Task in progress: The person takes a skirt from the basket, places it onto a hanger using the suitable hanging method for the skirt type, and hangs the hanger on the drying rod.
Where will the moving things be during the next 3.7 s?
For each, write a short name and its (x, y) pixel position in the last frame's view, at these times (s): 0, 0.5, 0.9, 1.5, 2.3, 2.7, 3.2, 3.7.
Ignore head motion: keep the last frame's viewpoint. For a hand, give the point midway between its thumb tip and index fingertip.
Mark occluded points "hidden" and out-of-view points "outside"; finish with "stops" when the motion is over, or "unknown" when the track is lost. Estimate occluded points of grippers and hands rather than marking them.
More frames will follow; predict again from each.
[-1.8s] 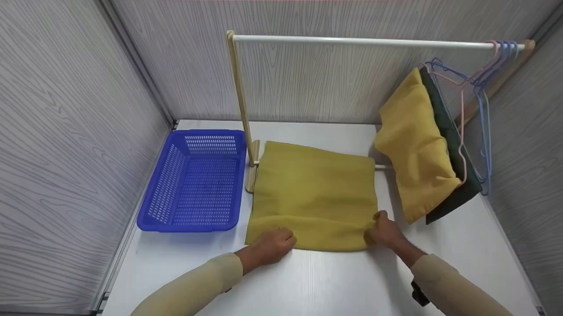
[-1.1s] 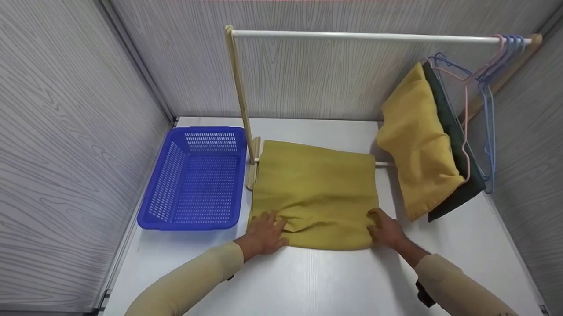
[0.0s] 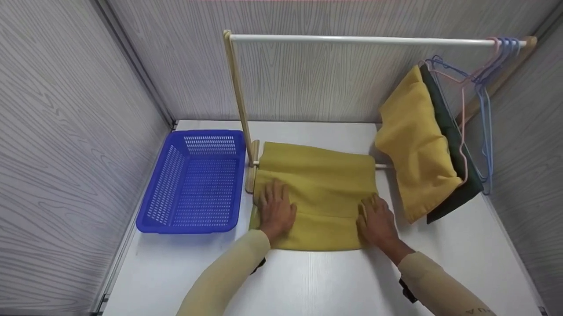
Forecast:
left hand: (283, 189) (287, 203) (287, 203) (258, 176) (236, 172) (237, 175) stops
right hand: (357, 205) (346, 209) (345, 208) (345, 207) (373, 169) (439, 123) (491, 129) (475, 136)

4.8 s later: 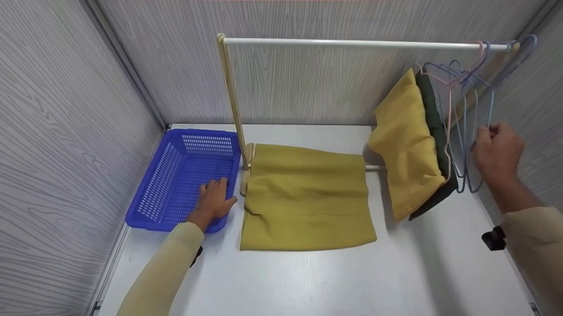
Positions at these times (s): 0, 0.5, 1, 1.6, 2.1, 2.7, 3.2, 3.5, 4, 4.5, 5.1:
light blue wire hanger: (489, 110) (463, 121) (404, 157) (354, 201) (287, 216) (316, 196) (354, 170) (372, 161) (395, 158) (390, 171) (379, 180)
left hand: (228, 183) (228, 184) (228, 184) (228, 185) (228, 185) (228, 184) (241, 177) (285, 199) (348, 230) (345, 228) (336, 218)
right hand: (477, 123) (448, 138) (385, 175) (333, 226) (291, 236) (315, 210) (354, 179) (373, 173) (401, 171) (393, 184) (382, 190)

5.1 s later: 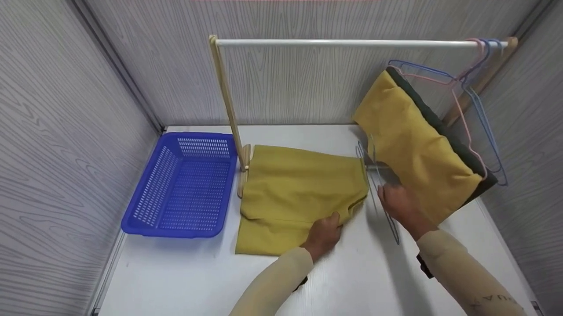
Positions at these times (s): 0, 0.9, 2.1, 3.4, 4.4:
light blue wire hanger: (377, 180) (357, 179) (345, 188) (334, 201) (333, 199)
left hand: (335, 219) (323, 201) (333, 219) (330, 183) (329, 186)
right hand: (380, 189) (356, 190) (343, 201) (345, 204) (347, 200)

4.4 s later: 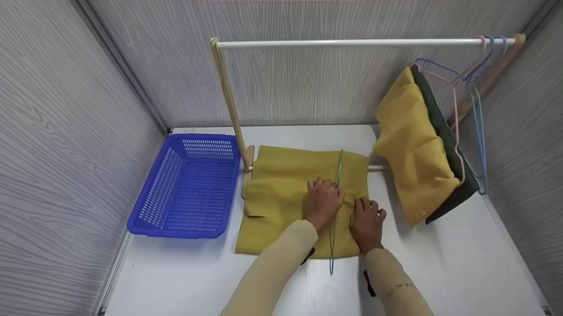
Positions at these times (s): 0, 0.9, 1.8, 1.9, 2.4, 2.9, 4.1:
olive-yellow skirt: (299, 198) (301, 200) (304, 201) (304, 201) (308, 195) (318, 186) (398, 147)
light blue wire hanger: (336, 200) (316, 198) (311, 195) (311, 195) (314, 188) (342, 161) (442, 95)
left hand: (332, 186) (313, 185) (312, 183) (308, 184) (310, 168) (258, 164) (229, 188)

